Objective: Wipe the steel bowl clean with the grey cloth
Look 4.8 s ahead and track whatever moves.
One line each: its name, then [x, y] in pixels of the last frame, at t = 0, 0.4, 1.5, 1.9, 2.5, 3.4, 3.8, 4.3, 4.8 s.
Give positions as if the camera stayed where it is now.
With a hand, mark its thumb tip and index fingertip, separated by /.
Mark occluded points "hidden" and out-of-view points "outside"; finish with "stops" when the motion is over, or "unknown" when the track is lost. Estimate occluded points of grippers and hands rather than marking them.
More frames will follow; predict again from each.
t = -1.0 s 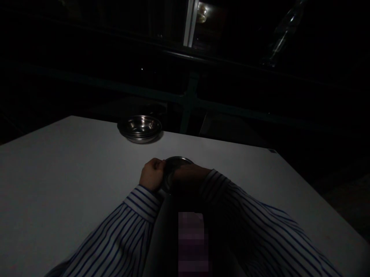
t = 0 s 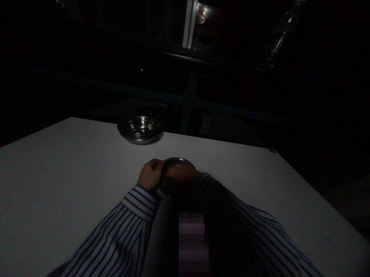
grey cloth: [166, 183] [168, 182] [168, 170] [167, 176] [166, 181] [166, 180] [166, 171] [167, 172] [165, 178]
right hand: [169, 182]/[167, 182] [168, 178]/[168, 177] [170, 167]/[169, 167] [168, 175]/[166, 176] [166, 177]/[165, 175] [170, 185]/[168, 184] [168, 169]/[167, 167] [169, 169]/[167, 169] [170, 182]/[169, 184]

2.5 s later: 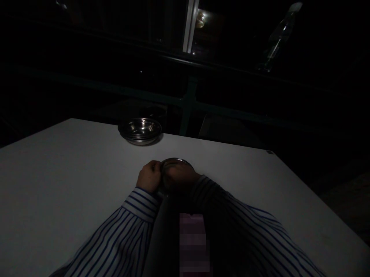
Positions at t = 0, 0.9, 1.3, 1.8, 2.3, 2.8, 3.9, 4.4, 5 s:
grey cloth: [167, 182] [166, 182] [166, 173] [167, 174] [165, 179] [168, 172] [167, 174] [165, 178] [165, 178]
left hand: [159, 163]/[163, 165] [162, 163]/[164, 166] [160, 164]/[164, 165] [161, 162]/[161, 172] [160, 163]/[163, 163] [159, 163]/[163, 162] [159, 161]/[160, 168] [158, 163]/[163, 162] [156, 162]/[160, 163]
right hand: [167, 178]/[165, 177] [170, 187]/[168, 186] [168, 171]/[168, 169] [169, 171]/[167, 171] [171, 184]/[169, 186] [170, 168]/[169, 167] [167, 173]/[165, 174] [165, 177]/[165, 176] [165, 178]/[164, 179]

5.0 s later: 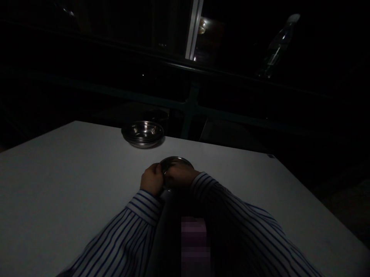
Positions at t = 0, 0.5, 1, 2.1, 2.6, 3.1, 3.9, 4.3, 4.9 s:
grey cloth: [168, 181] [172, 172] [170, 172] [167, 179] hidden hidden [167, 180] [167, 175] [169, 174]
right hand: [168, 181]/[167, 181] [176, 170]/[176, 170] [173, 171]/[170, 171] [169, 184]/[168, 187] unknown

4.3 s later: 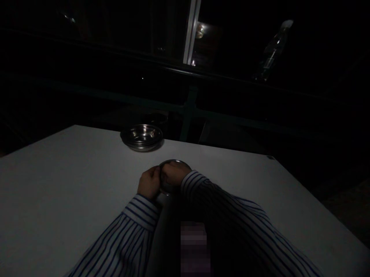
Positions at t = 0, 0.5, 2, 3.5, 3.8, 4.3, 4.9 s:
grey cloth: [165, 179] [167, 178] hidden [167, 183] [168, 177] [166, 183] [167, 167]

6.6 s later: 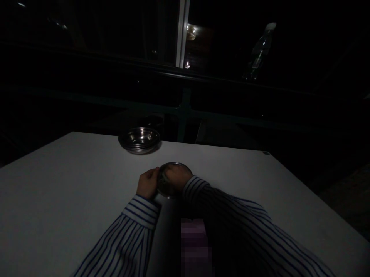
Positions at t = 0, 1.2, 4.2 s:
grey cloth: [165, 178] [164, 186] hidden
right hand: [167, 180]/[166, 178] [167, 188]/[165, 190] unknown

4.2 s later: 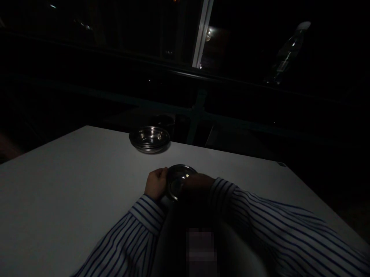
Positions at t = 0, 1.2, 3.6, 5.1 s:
small steel bowl: [182, 182] [186, 180] [182, 177] [190, 180]

